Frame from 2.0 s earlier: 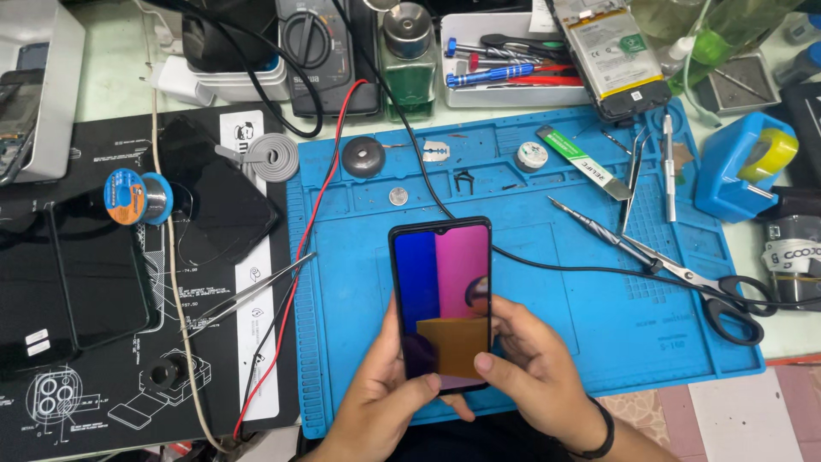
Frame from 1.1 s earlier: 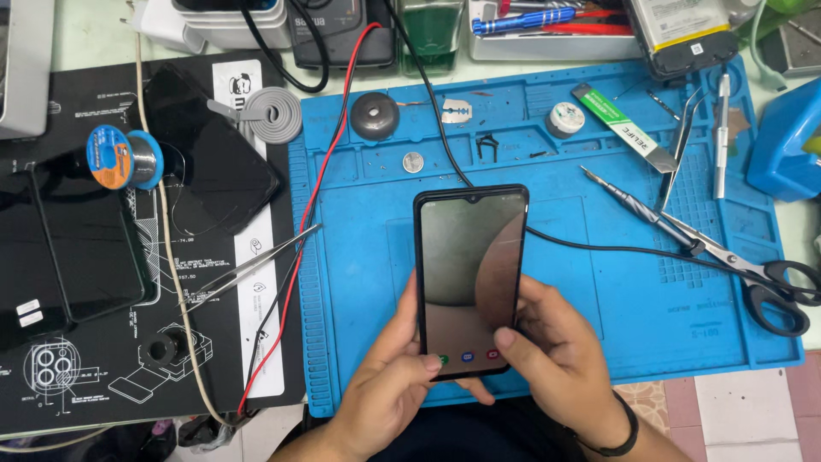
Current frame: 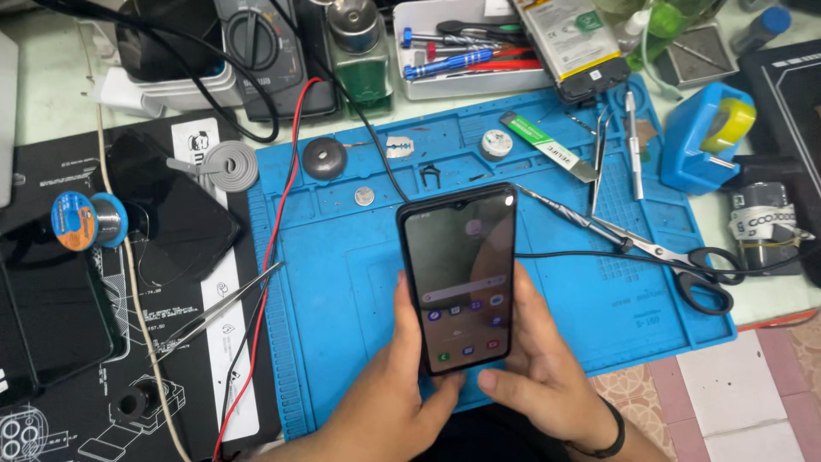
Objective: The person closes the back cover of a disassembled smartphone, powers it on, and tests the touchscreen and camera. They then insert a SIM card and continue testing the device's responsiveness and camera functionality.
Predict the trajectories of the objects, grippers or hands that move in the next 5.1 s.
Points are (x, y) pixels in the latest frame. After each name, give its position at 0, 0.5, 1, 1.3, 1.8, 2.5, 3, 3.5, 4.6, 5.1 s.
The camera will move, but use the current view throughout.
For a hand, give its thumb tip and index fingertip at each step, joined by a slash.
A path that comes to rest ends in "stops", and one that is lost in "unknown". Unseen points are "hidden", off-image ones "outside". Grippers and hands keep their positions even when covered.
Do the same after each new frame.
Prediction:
black smartphone: (460, 281) (492, 225) (500, 231) stops
left hand: (461, 382)/(392, 275) (470, 309)/(432, 200) (470, 315)/(434, 210) (472, 317)/(435, 210) (476, 320)/(438, 210) stops
right hand: (482, 379)/(510, 262) (503, 308)/(539, 213) (494, 310)/(546, 217) (495, 312)/(539, 215) (491, 309)/(547, 216) (491, 304)/(541, 216) stops

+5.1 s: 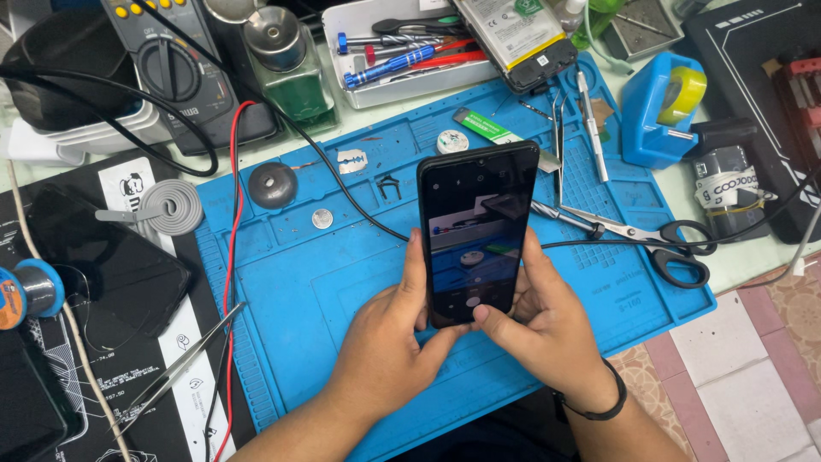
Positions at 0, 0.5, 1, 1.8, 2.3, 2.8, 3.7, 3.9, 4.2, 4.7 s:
right hand: (478, 312)/(510, 213) (480, 313)/(515, 214) (479, 316)/(515, 215) (454, 314)/(506, 214) (469, 318)/(511, 219) (468, 316)/(509, 220) (471, 316)/(512, 220) (469, 315)/(510, 219) (469, 315)/(512, 220) (481, 301)/(502, 231)

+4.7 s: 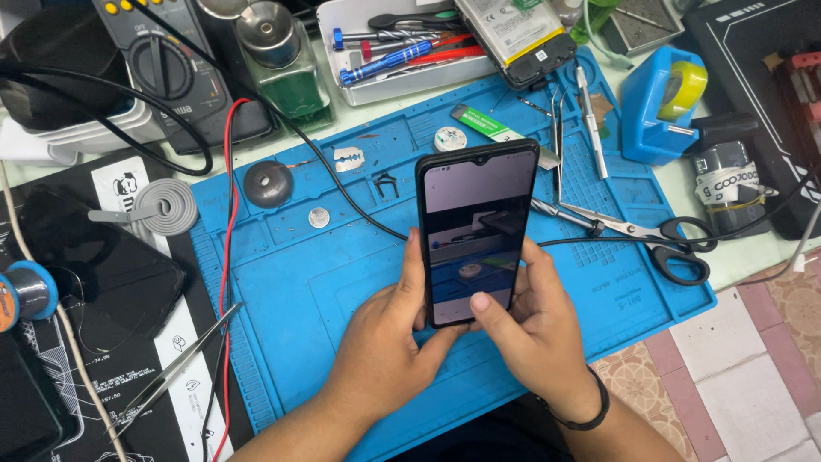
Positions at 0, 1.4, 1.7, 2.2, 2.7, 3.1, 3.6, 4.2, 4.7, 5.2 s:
right hand: (479, 300)/(500, 229) (496, 312)/(494, 229) (485, 309)/(500, 226) (495, 305)/(494, 232) (491, 312)/(496, 228) (488, 308)/(493, 229) (493, 307)/(495, 231) (488, 323)/(502, 227) (485, 322)/(493, 226) (462, 327)/(491, 227)

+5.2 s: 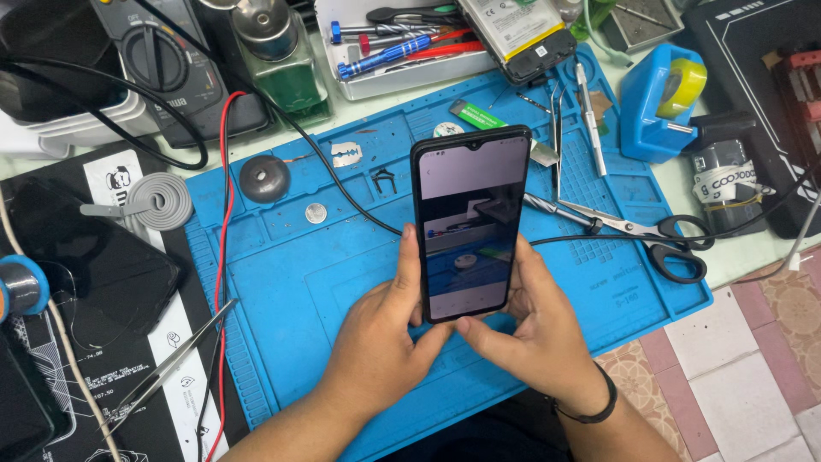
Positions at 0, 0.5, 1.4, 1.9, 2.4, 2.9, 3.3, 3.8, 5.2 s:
black smartphone: (468, 226) (468, 228) (470, 234) (471, 236) (466, 233) (459, 232) (457, 234) (456, 235) (449, 263)
left hand: (449, 329)/(401, 222) (456, 327)/(400, 222) (453, 327)/(403, 223) (456, 331)/(406, 225) (451, 330)/(401, 224) (449, 332)/(394, 223) (450, 331)/(393, 223) (453, 332)/(394, 220) (455, 353)/(389, 224)
right hand: (459, 324)/(488, 223) (473, 321)/(495, 227) (479, 302)/(483, 249) (481, 291)/(475, 252) (480, 303)/(474, 260) (489, 306)/(526, 217) (493, 312)/(522, 220) (493, 313)/(521, 222) (507, 313)/(526, 275)

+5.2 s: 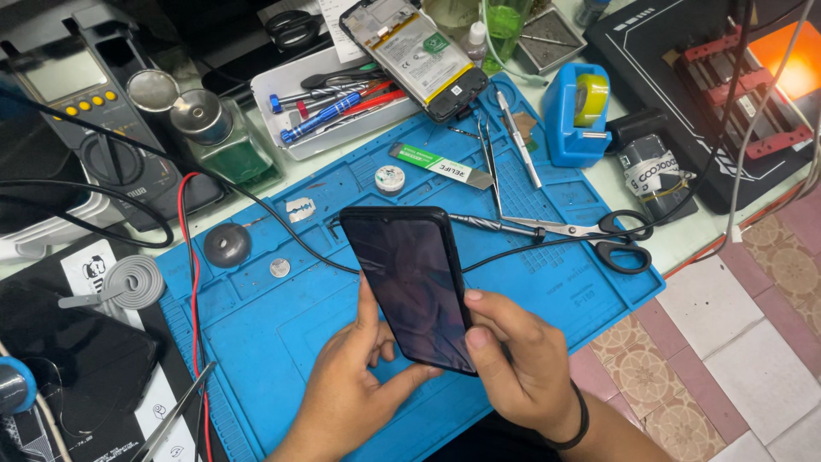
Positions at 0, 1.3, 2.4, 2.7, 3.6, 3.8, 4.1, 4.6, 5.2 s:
black smartphone: (413, 291) (428, 277) (442, 272) (448, 270) (439, 263) stops
left hand: (438, 377)/(353, 264) (441, 374)/(366, 265) (442, 368)/(385, 265) (445, 366)/(390, 263) (441, 367)/(378, 262) stops
right hand: (474, 330)/(480, 292) (486, 308)/(479, 264) (474, 314)/(463, 262) (473, 309)/(464, 255) (459, 353)/(467, 238) (449, 357)/(473, 237) (454, 357)/(471, 238) (472, 352)/(470, 244) (469, 346)/(490, 239)

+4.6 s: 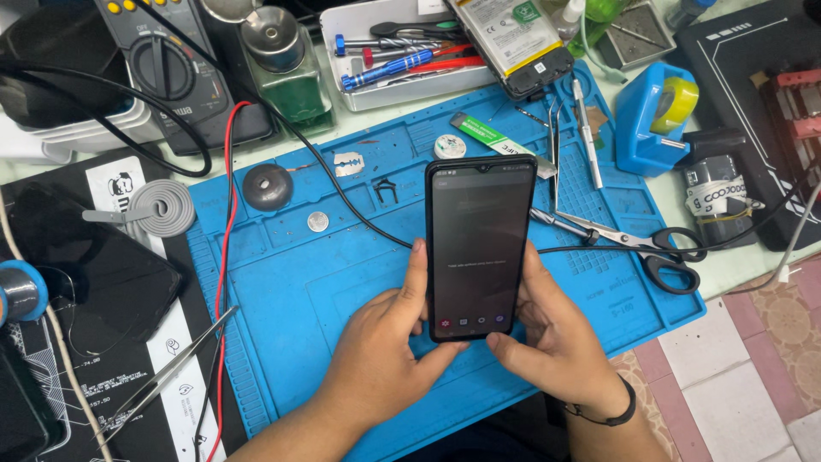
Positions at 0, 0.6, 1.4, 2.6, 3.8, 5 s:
black smartphone: (477, 250) (477, 250) (473, 250) (465, 277) stops
left hand: (464, 349)/(417, 237) (465, 353)/(419, 238) (463, 351)/(413, 235) (456, 362)/(412, 246) stops
right hand: (492, 344)/(512, 235) (493, 337)/(535, 233) (489, 331)/(528, 229) (515, 320)/(533, 288) (507, 320)/(527, 287) (508, 315)/(528, 287)

